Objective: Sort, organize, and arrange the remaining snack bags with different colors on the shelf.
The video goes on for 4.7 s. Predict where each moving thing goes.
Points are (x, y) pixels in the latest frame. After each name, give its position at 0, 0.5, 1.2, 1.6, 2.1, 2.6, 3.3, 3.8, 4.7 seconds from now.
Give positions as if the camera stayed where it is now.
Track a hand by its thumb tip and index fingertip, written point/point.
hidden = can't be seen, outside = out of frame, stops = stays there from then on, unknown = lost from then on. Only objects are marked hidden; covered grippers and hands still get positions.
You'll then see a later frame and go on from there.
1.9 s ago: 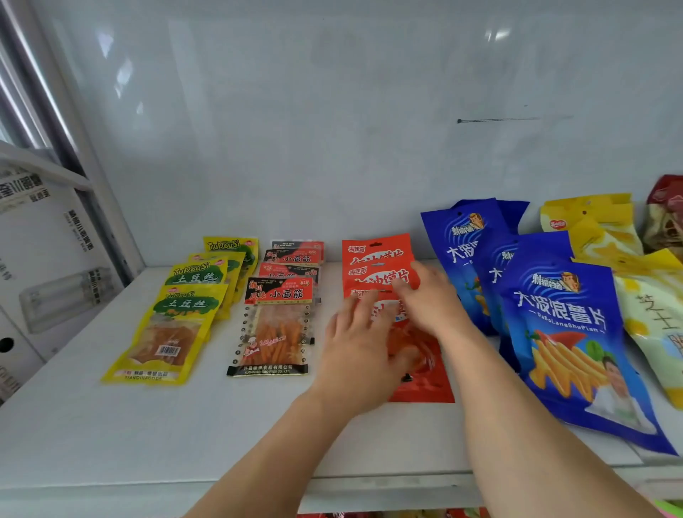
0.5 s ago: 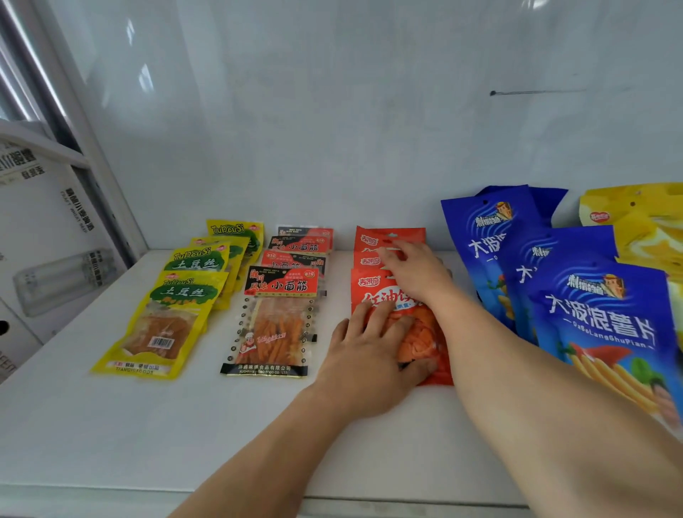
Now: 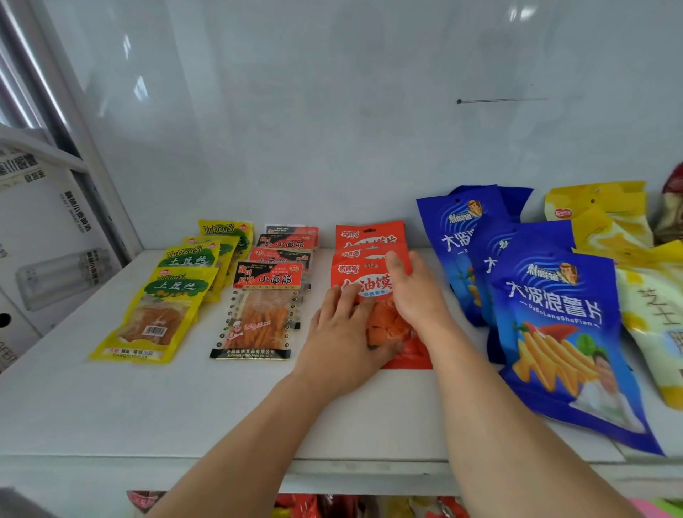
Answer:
stack of blue chip bags: (539, 308) (539, 308) (535, 306) (525, 315) (515, 307) (501, 296) (502, 303) (512, 301) (500, 295)
left hand: (400, 335)/(373, 288) (396, 333)/(370, 287) (516, 297)/(465, 276) (523, 293)/(498, 292) (513, 258)/(487, 261) (488, 239)/(477, 247) (487, 248)/(470, 254) (482, 239)/(468, 254) (477, 248)/(460, 263)
right hand: (387, 245)/(395, 254) (392, 262)/(405, 254) (572, 290)/(603, 280) (546, 286)/(571, 277) (539, 273)/(554, 263) (524, 263)/(540, 250) (521, 261)/(536, 274) (549, 255)/(564, 266) (514, 253)/(535, 256)

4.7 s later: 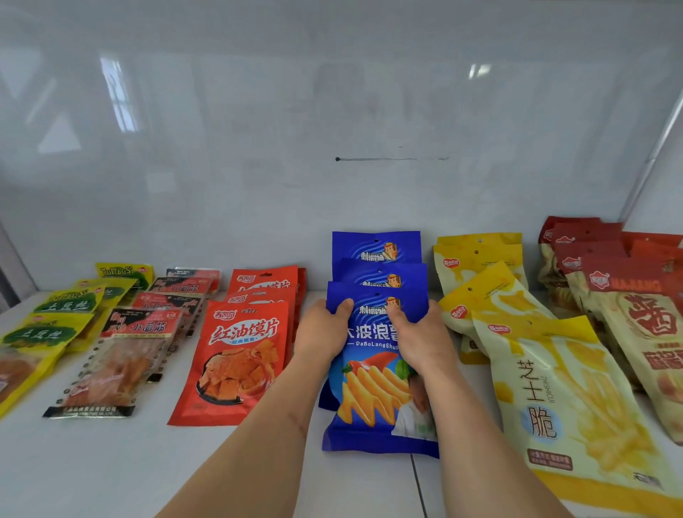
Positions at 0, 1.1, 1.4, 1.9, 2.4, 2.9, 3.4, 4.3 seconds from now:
stack of yellow cheese snack bags: (550, 368) (550, 368) (550, 368) (550, 368) (550, 368) (550, 368) (573, 383) (558, 359)
left hand: (352, 296)/(341, 309) (384, 342)/(345, 312) (387, 342)/(360, 315) (390, 348)/(368, 328) (386, 335)/(360, 303) (439, 352)/(410, 318) (593, 384)/(498, 344) (557, 358)/(480, 325)
right hand: (386, 301)/(413, 303) (352, 268)/(371, 252) (349, 272)/(370, 262) (352, 271)/(369, 264) (368, 270)/(380, 259) (454, 297)/(462, 281) (589, 339)/(606, 318) (595, 324)/(571, 330)

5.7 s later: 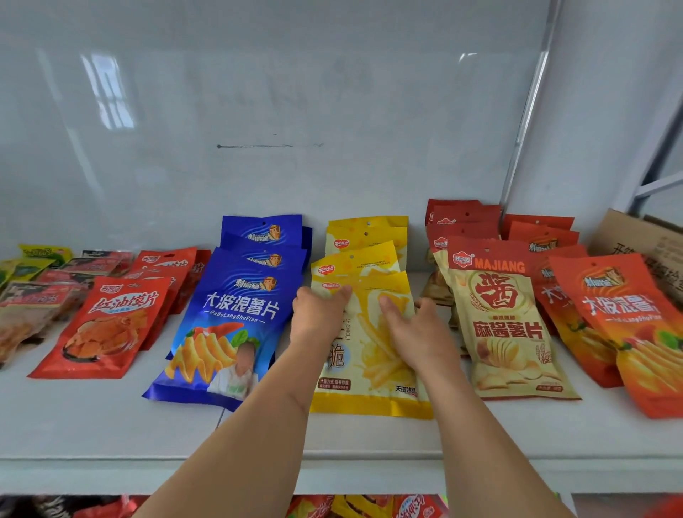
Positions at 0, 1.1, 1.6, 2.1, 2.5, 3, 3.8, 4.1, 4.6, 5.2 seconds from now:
left hand: (351, 280)/(318, 295) (346, 271)/(338, 270) (376, 304)/(355, 274) (378, 324)/(366, 292) (380, 320)/(368, 292) (381, 319)/(367, 292) (476, 280)/(434, 270) (484, 260)/(454, 269) (487, 280)/(459, 289) (530, 328)/(471, 289)
right hand: (385, 294)/(414, 302) (379, 287)/(400, 285) (377, 282)/(414, 279) (360, 241)/(374, 228) (353, 245)/(365, 237) (362, 246)/(365, 245) (509, 280)/(530, 266) (498, 285)/(519, 276) (497, 287)/(502, 285) (474, 240)/(491, 217)

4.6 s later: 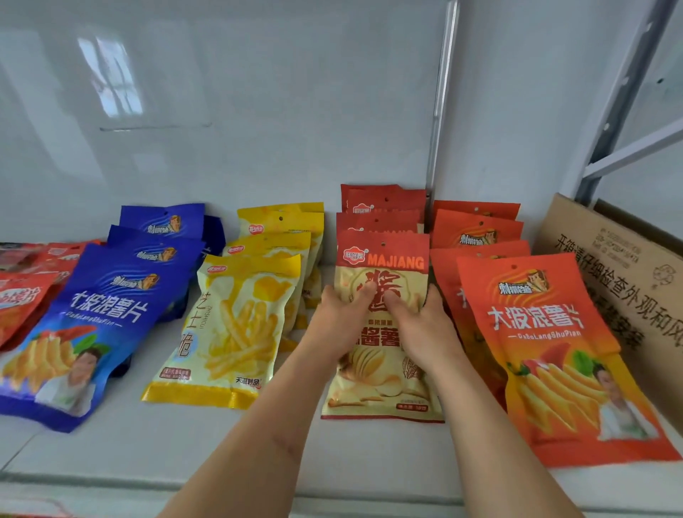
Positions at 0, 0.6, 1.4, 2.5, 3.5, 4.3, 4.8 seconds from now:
stack of beige and red Majiang chip bags: (381, 308) (377, 305) (374, 297) stops
stack of orange chip bags: (534, 333) (534, 333) (534, 333) (503, 327) (481, 311) (486, 311) (481, 306)
left hand: (374, 281)/(353, 288) (393, 341)/(350, 291) (392, 344)/(369, 295) (542, 309)/(458, 308) (496, 286)/(473, 276) (525, 316)/(463, 274) (551, 360)/(510, 306)
right hand: (385, 288)/(409, 283) (369, 232)/(400, 205) (348, 237)/(370, 221) (546, 304)/(579, 274) (527, 302)/(547, 293) (522, 266)/(553, 247) (481, 246)/(493, 227)

